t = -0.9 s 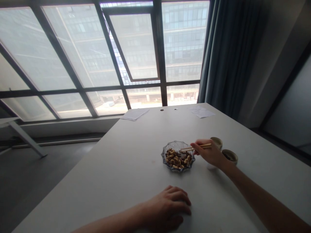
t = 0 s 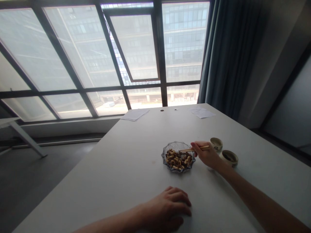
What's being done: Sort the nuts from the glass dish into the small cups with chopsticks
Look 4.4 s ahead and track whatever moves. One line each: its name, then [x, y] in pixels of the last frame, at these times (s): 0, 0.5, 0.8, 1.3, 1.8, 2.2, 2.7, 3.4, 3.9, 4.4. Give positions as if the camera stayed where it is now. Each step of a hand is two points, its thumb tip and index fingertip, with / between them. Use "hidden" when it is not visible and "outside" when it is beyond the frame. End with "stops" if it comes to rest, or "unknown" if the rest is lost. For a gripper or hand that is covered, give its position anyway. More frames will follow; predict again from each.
pair of wooden chopsticks: [194, 149] [223, 133] [220, 135] [196, 148] [196, 148] [203, 142] [221, 134] [199, 148] stops
right hand: [190, 143]/[194, 155] [218, 122]/[217, 133] [213, 124]/[216, 134] [192, 143]/[195, 152] [192, 141]/[193, 151] [201, 133]/[199, 142] [216, 123]/[217, 134] [193, 143]/[198, 151] [193, 143]/[197, 152] [192, 146]/[199, 154]

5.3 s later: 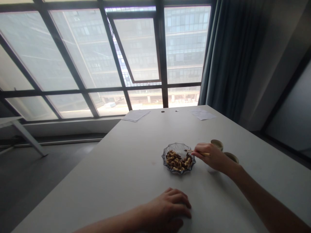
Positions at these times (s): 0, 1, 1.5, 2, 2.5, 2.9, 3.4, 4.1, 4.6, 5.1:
pair of wooden chopsticks: [197, 153] [219, 140] [202, 150] [199, 150] [197, 151] [198, 152] [197, 151] [226, 135] [220, 137] [197, 150]
right hand: [190, 151]/[200, 159] [211, 137]/[218, 147] [195, 146]/[201, 155] [192, 146]/[198, 155] [192, 145]/[197, 156] [192, 147]/[199, 157] [192, 144]/[196, 155] [219, 125]/[220, 136] [213, 129]/[212, 137] [191, 146]/[195, 154]

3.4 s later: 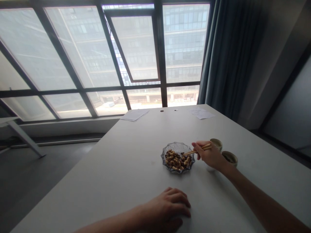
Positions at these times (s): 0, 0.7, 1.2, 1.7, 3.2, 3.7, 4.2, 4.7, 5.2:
pair of wooden chopsticks: [197, 150] [225, 134] [219, 136] [196, 149] [208, 139] [190, 153] [205, 142] [232, 145] [216, 141]
light brown nut: hidden hidden hidden hidden hidden hidden [182, 143] [211, 158] hidden
right hand: [191, 143]/[195, 154] [218, 124]/[219, 135] [212, 129]/[211, 136] [191, 145]/[195, 153] [203, 134]/[203, 141] [186, 150]/[189, 158] [200, 137]/[201, 146] [219, 138]/[222, 143] [208, 134]/[210, 142]

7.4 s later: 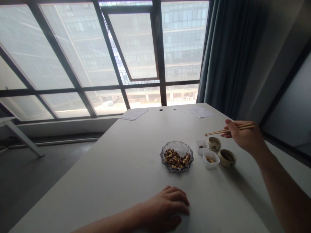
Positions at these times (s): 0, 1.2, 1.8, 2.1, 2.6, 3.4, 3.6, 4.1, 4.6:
pair of wooden chopsticks: [229, 130] [200, 147] [198, 149] [197, 150] [206, 141] [208, 141] [202, 148] [198, 152] [214, 141]
right hand: [222, 120]/[223, 128] [193, 142]/[200, 152] [190, 145]/[197, 154] [190, 145]/[198, 155] [201, 134]/[203, 145] [201, 135]/[203, 144] [196, 142]/[201, 153] [189, 151]/[194, 158] [206, 136]/[210, 145]

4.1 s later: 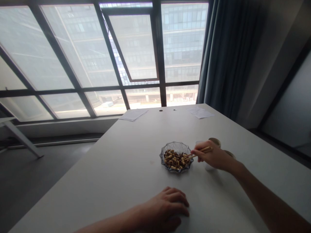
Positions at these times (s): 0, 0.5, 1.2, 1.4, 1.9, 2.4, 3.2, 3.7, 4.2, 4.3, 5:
pair of wooden chopsticks: [198, 153] [214, 142] [220, 138] [202, 147] [201, 147] [234, 142] [213, 142] [196, 150] [208, 141] [217, 137] [201, 145]
small dark nut: hidden hidden hidden hidden hidden hidden hidden hidden [188, 143] [194, 139] hidden
right hand: [189, 152]/[194, 159] [206, 137]/[210, 145] [212, 130]/[212, 139] [195, 141]/[200, 150] [194, 140]/[198, 148] [222, 131]/[226, 142] [204, 135]/[206, 145] [189, 146]/[199, 155] [201, 134]/[205, 145] [209, 129]/[211, 138] [194, 142]/[200, 151]

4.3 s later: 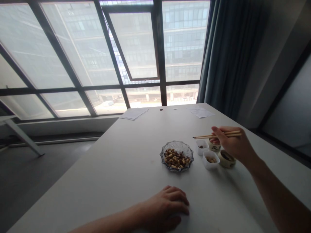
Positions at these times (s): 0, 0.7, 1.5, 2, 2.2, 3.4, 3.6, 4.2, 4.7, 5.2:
pair of wooden chopsticks: [218, 136] [202, 144] [197, 148] [215, 135] [218, 134] [196, 148] [196, 148] [197, 148] [220, 134] [210, 139]
right hand: [210, 128]/[211, 138] [195, 141]/[200, 150] [191, 141]/[197, 152] [210, 126]/[210, 137] [214, 123]/[214, 135] [191, 138]/[195, 150] [191, 138]/[195, 150] [192, 137]/[195, 150] [216, 122]/[215, 134] [205, 129]/[206, 139]

